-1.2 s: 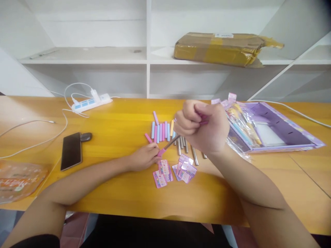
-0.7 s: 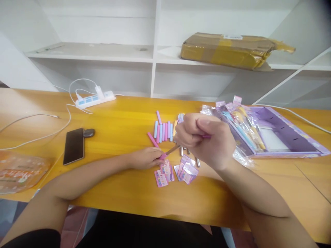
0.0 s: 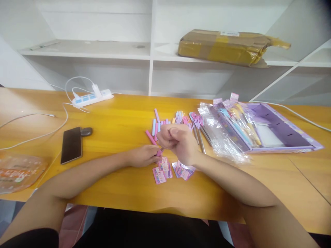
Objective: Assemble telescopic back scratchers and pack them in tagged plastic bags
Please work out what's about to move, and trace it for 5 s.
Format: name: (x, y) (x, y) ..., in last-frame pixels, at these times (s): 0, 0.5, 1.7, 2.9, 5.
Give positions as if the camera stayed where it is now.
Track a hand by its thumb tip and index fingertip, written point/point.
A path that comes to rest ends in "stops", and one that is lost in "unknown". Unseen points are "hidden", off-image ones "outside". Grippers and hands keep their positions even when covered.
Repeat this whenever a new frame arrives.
pink telescopic back scratcher: (163, 149) (158, 144) (174, 90) (178, 107) (191, 72)
left hand: (162, 159)/(156, 162) (157, 150)/(159, 150) (115, 91)/(111, 96) (160, 103)/(157, 109) (103, 80)/(103, 85)
right hand: (166, 132)/(176, 140) (171, 130)/(173, 147) (230, 92)/(227, 93) unknown

